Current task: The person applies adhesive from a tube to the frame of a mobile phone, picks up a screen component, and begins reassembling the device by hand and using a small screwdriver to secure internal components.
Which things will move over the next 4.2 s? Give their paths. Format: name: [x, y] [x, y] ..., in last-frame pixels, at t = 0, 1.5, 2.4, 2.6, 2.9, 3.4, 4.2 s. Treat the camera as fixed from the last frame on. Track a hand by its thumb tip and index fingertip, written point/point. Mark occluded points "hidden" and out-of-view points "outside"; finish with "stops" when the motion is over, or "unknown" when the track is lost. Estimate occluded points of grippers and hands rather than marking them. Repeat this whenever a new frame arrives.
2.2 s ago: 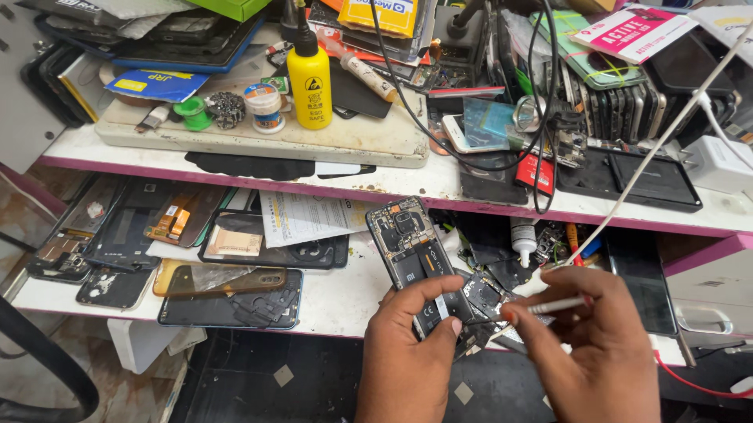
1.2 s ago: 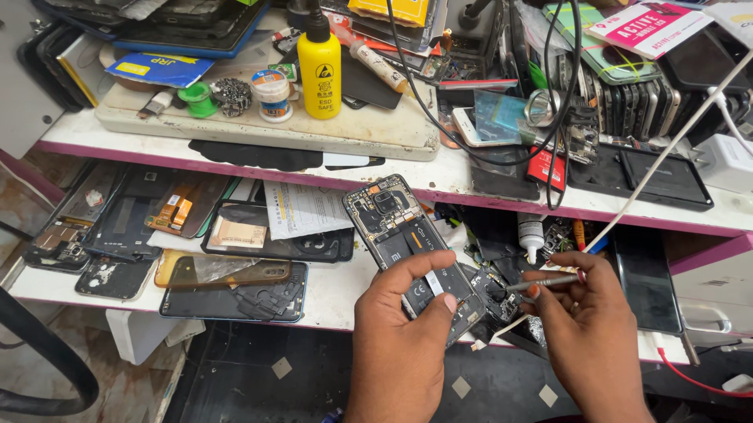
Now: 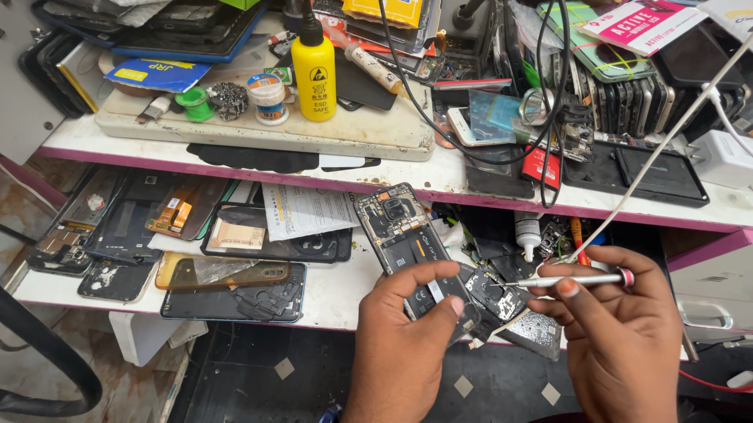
small silver screwdriver with red cap: [567, 281] [560, 295] [572, 311] [567, 311] [546, 309] [555, 305] [553, 306]
left hand: [461, 304]/[460, 276] [487, 318]/[482, 301] [456, 288]/[458, 279] [456, 289]/[457, 277] [456, 291]/[457, 280] [458, 295]/[460, 283] [461, 298]/[460, 285]
right hand: [571, 284]/[592, 250] [575, 297]/[594, 256] [565, 308]/[620, 270] [560, 308]/[612, 267] [533, 316]/[576, 263] [530, 307]/[562, 281] [532, 311]/[567, 276]

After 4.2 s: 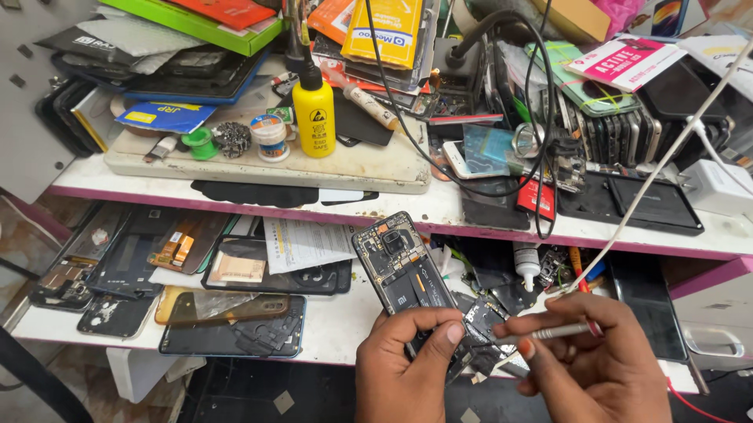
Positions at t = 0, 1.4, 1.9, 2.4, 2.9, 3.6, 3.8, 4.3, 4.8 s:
opened smartphone with exposed circuit board: [411, 288] [425, 297] [425, 297] [412, 293] [406, 295] [402, 290] [403, 287] [403, 292] [404, 294]
small silver screwdriver with red cap: [546, 334] [560, 329] [551, 330] [562, 344] [533, 352] [519, 344] [520, 341] [525, 341] [518, 340]
left hand: [456, 327]/[455, 315] [471, 346]/[467, 325] [474, 348]/[469, 327] [455, 315]/[447, 291] [440, 315]/[437, 287] [436, 319]/[434, 282] [434, 320]/[434, 283] [431, 319]/[432, 284] [428, 329]/[426, 282]
right hand: [526, 339]/[558, 304] [558, 329]/[598, 289] [547, 330]/[585, 289] [550, 344]/[615, 291] [519, 360]/[564, 302] [516, 349]/[541, 325] [513, 346]/[540, 323] [507, 346]/[531, 319] [499, 342]/[524, 314]

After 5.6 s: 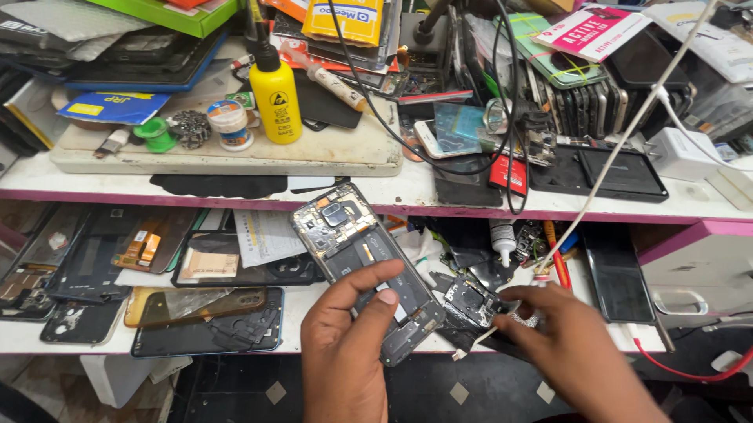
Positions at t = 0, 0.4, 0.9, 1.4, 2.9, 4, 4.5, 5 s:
opened smartphone with exposed circuit board: [366, 270] [364, 271] [362, 273] [373, 279] [455, 332] [460, 358] [466, 362] [465, 372]
small silver screwdriver with red cap: [535, 300] [503, 291] [513, 282] [545, 330] [563, 326] [539, 316] [526, 310] [521, 322]
black motherboard cover with foil flap: [468, 301] [462, 304] [464, 309] [561, 271] [523, 304] [477, 319] [485, 322] [484, 336]
left hand: [393, 296]/[399, 267] [393, 296]/[400, 271] [388, 297]/[397, 273] [406, 302]/[413, 277] [456, 313]/[457, 278] [439, 303]/[456, 324] [443, 307]/[456, 321] [445, 303]/[471, 304]
right hand: [503, 318]/[509, 297] [467, 325]/[477, 306] [475, 313]/[482, 301] [578, 277]/[544, 271] [542, 295]/[532, 255] [503, 306]/[510, 283] [508, 310]/[502, 283] [499, 323]/[495, 297]

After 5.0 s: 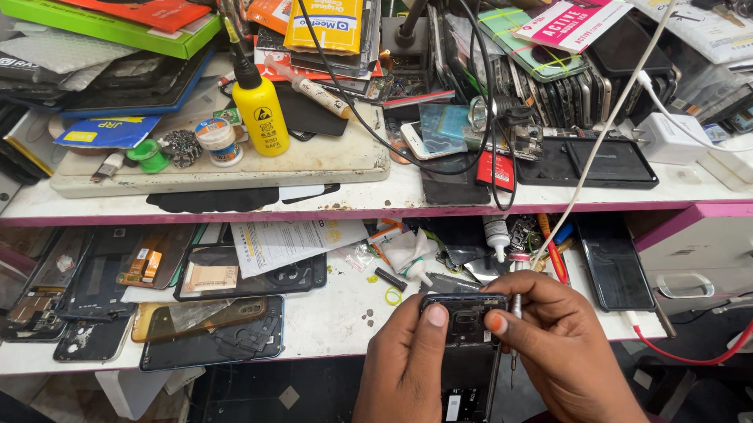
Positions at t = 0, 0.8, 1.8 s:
opened smartphone with exposed circuit board: [461, 370] [450, 356] [456, 372]
black motherboard cover with foil flap: [466, 334] [447, 324] [459, 336]
left hand: [435, 303]/[464, 303] [395, 293]/[424, 299] [415, 299]/[443, 305]
right hand: [494, 320]/[490, 293] [484, 313]/[482, 283] [487, 305]/[487, 289]

